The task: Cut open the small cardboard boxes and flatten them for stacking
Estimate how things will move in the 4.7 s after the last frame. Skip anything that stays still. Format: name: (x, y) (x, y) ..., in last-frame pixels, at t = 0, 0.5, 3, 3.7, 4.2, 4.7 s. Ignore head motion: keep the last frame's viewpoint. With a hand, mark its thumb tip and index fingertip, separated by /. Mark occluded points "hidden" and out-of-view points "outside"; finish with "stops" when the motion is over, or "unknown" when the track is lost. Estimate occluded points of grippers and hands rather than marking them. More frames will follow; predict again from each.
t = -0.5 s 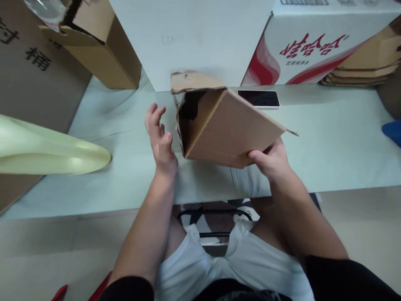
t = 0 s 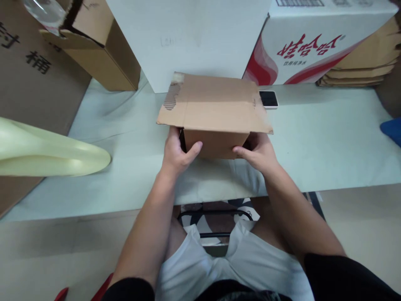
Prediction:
small cardboard box with torn corrugated patch: (215, 115) (213, 109) (202, 124) (203, 111) outside outside
left hand: (202, 148)/(185, 121) (192, 133)/(177, 123) unknown
right hand: (231, 148)/(237, 133) (245, 138)/(253, 133) (281, 125)/(255, 130) (246, 142)/(241, 138) (388, 140)/(387, 153) (360, 96)/(364, 93)

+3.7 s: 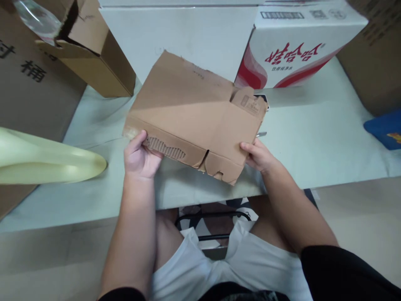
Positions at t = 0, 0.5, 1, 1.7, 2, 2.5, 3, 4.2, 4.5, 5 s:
small cardboard box with torn corrugated patch: (195, 115) outside (379, 54) (345, 65) stops
small taped cardboard box with handwriting: (94, 52) (94, 52) (94, 52) (94, 52) (94, 52) (103, 72) (166, 157) (174, 149) (179, 149) (186, 147)
left hand: (146, 128)/(150, 129) (134, 124)/(148, 117) (156, 121)/(164, 121) (129, 138)/(129, 131) (120, 137)/(122, 137) (86, 142)/(81, 142) (95, 127)/(112, 113) unknown
right hand: (239, 143)/(235, 139) (367, 138)/(368, 150) (343, 97)/(347, 95) (232, 105)/(230, 110) (124, 98)/(122, 96) (120, 99)/(113, 94) (224, 191)/(218, 201) (222, 173)/(207, 163) (219, 178)/(221, 148) (223, 156)/(221, 142)

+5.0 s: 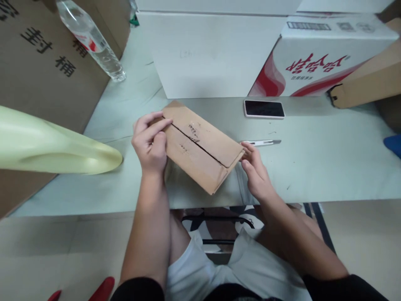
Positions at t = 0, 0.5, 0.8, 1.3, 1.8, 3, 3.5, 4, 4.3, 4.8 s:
small taped cardboard box with handwriting: (200, 148) (208, 129) (227, 142) (218, 146) (217, 144) (228, 139) stops
white utility knife: (261, 143) (261, 143) (261, 143) (261, 143) (255, 146) (306, 201) (314, 205) (319, 209) (341, 210) (310, 201)
left hand: (163, 132)/(173, 121) (173, 124)/(191, 146) (203, 142)/(198, 156) (208, 151)/(209, 131) (203, 145)/(208, 130) (218, 145)/(217, 129) (217, 145)/(218, 129) (216, 146)/(216, 129) stops
right hand: (240, 161)/(237, 146) (244, 193)/(243, 151) (253, 173)/(245, 154) (244, 171)/(233, 158) (264, 150)/(257, 143) (262, 170)/(260, 175) (267, 173)/(265, 180) (269, 176)/(268, 181) (280, 179)/(282, 188) (264, 171)/(261, 174)

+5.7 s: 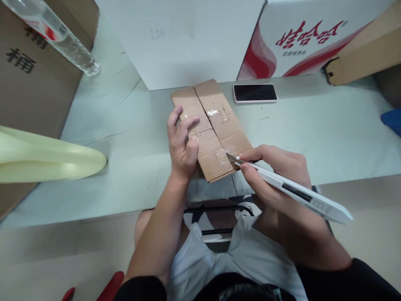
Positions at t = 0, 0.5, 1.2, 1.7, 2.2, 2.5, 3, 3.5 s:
small taped cardboard box with handwriting: (212, 131) (214, 132) (212, 131) (218, 122) (221, 120) (221, 119) (226, 119) (221, 123)
white utility knife: (290, 189) (320, 200) (256, 160) (280, 147) (286, 147) (282, 148) (281, 147) (275, 174)
left hand: (197, 141)/(198, 122) (197, 140)/(198, 121) (196, 139)/(196, 121) (221, 157)/(233, 157) (224, 170)/(228, 165) (231, 169)/(227, 164) (232, 166)/(228, 159) (239, 177)/(238, 134)
right hand: (242, 164)/(241, 169) (256, 171)/(254, 179) (235, 167)/(238, 153) (260, 144)/(261, 159) (265, 143)/(266, 163) (263, 145)/(266, 164) (264, 143)/(267, 163) (250, 165)/(256, 170)

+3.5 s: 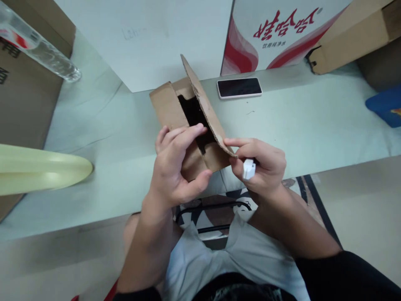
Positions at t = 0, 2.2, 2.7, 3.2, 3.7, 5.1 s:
small taped cardboard box with handwriting: (191, 121) (191, 126) (199, 127) (180, 157) (180, 144) outside
white utility knife: (249, 169) hidden hidden hidden hidden (234, 141)
right hand: (226, 161)/(231, 166) (215, 159)/(220, 146) (251, 125)/(245, 123) (256, 139)/(241, 134) (237, 147)/(229, 138) (400, 45)/outside

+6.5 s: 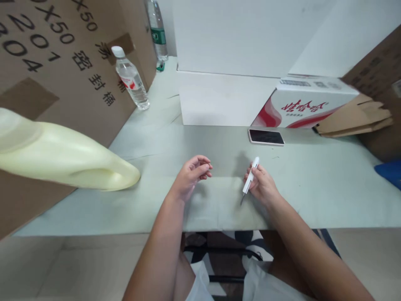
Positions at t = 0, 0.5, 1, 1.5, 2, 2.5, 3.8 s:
white utility knife: (250, 178) (255, 173) (240, 171) stops
left hand: (213, 167)/(208, 164) (251, 185)/(244, 181) (236, 166)/(220, 159) (243, 172)/(232, 167) (243, 172)/(234, 167) (238, 168)/(233, 163) (230, 158)/(224, 161)
right hand: (249, 167)/(251, 167) (257, 165)/(255, 170) (245, 178)/(242, 177) (242, 177)/(236, 186) stops

